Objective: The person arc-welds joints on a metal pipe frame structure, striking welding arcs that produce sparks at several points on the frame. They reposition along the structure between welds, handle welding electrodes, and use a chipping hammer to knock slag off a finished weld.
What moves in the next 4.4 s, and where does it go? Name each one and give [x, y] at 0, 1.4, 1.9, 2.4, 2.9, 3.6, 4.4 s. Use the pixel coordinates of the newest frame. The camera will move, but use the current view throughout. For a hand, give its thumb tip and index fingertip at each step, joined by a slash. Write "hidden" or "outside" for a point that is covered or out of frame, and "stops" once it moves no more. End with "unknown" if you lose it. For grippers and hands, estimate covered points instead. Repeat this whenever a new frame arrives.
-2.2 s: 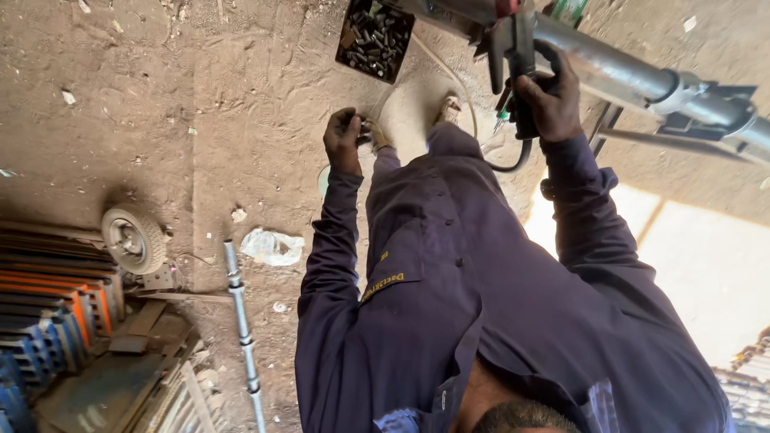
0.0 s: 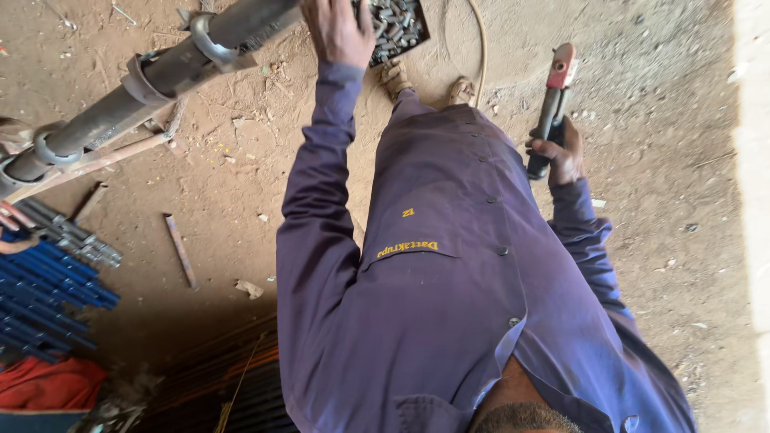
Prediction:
red and black electrode holder: [552, 106] [537, 219] [528, 227] [585, 230] [609, 225] [610, 254] [590, 240]
thin welding electrode rod: hidden hidden [573, 91] [559, 168] [593, 206] [585, 178] [546, 169]
welding cable: [482, 54] [548, 134] [541, 153] [570, 172] [585, 195] [589, 217] [564, 223]
left hand: outside [591, 68]/[596, 56] [581, 146]/[579, 148] [608, 141]/[606, 143] [647, 180]/[649, 184] [586, 187]/[602, 186] [559, 191]/[576, 185]
right hand: [535, 143]/[543, 124] [524, 218]/[526, 220] [511, 227]/[519, 231] [562, 238]/[578, 237] [589, 236]/[601, 238] [599, 270]/[599, 253] [574, 262]/[584, 245]

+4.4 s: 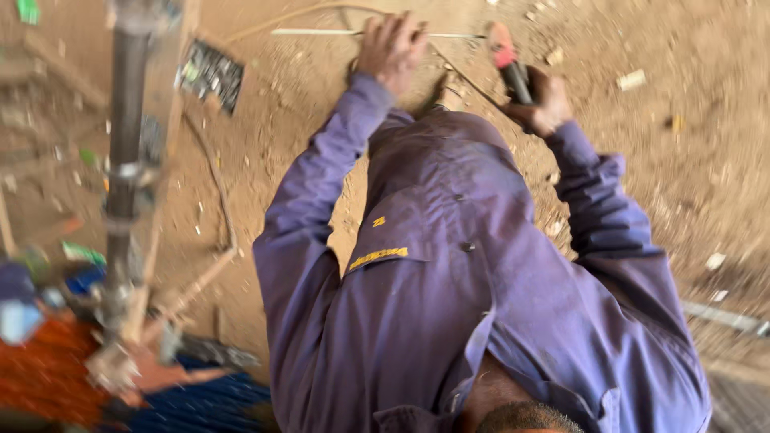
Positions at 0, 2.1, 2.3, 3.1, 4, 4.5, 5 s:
red and black electrode holder: [511, 70] [275, 77] [208, 37] [195, 110] [120, 141] [124, 102] [190, 120]
thin welding electrode rod: [375, 34] [189, 43] [125, 61] [117, 107] hidden hidden [116, 118]
welding cable: [463, 75] [284, 145] [153, 68] [174, 112] [128, 173] [134, 142] [126, 81]
left hand: [416, 44]/[424, 22] [151, 101]/[146, 98] [136, 124]/[116, 122] [117, 156]/[93, 150] [87, 164]/[64, 143] [67, 154]/[34, 139] unknown
right hand: [510, 108]/[515, 81] [272, 132]/[294, 79] [214, 86]/[231, 37] [209, 160]/[195, 83] [160, 180]/[106, 127] [155, 149]/[128, 86] [217, 169]/[183, 97]

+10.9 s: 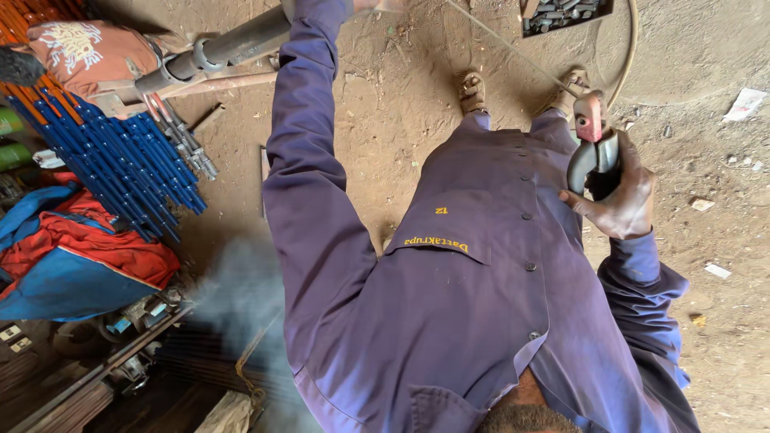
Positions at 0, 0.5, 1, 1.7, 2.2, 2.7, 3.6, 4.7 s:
red and black electrode holder: [593, 150] [620, 145] [663, 9] outside outside outside outside outside
welding cable: [628, 60] [600, 53] [535, 113] [632, 18] outside outside outside outside
right hand: [559, 192]/[614, 128] [582, 194]/[634, 123] [607, 108]/[651, 9] unknown

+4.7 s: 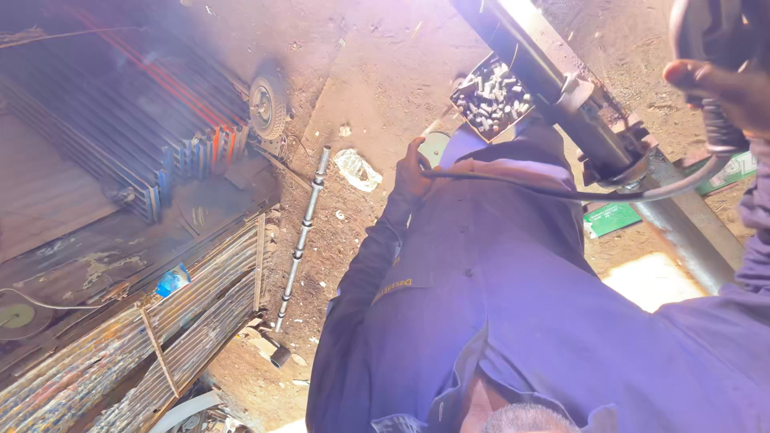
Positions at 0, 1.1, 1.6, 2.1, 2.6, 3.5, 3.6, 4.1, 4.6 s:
red and black electrode holder: [712, 42] [711, 38] [707, 31] [709, 28] [708, 24] [719, 22] [722, 24] [709, 27] [702, 26]
welding cable: [553, 191] [569, 187] stops
right hand: [672, 78]/[685, 74] [659, 90]/[694, 1] [656, 86]/outside [659, 79]/outside [658, 75]/outside [665, 76]/outside [668, 78]/outside [655, 79]/outside [650, 77]/outside

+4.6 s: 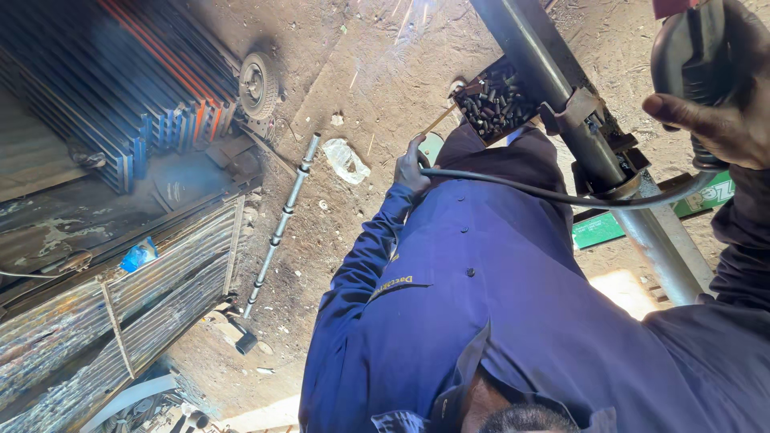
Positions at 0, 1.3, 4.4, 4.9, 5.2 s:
red and black electrode holder: [694, 63] [641, 140] [377, 113] [389, 86] [392, 85]
welding cable: [553, 195] [536, 192] [322, 126] [346, 124] [348, 126]
left hand: [439, 169]/[421, 136] [486, 97]/[492, 85] unknown
right hand: [643, 104]/[687, 23] [632, 164]/[651, 89] [341, 127]/[398, 111] [365, 117]/[405, 74] [368, 114]/[409, 70]

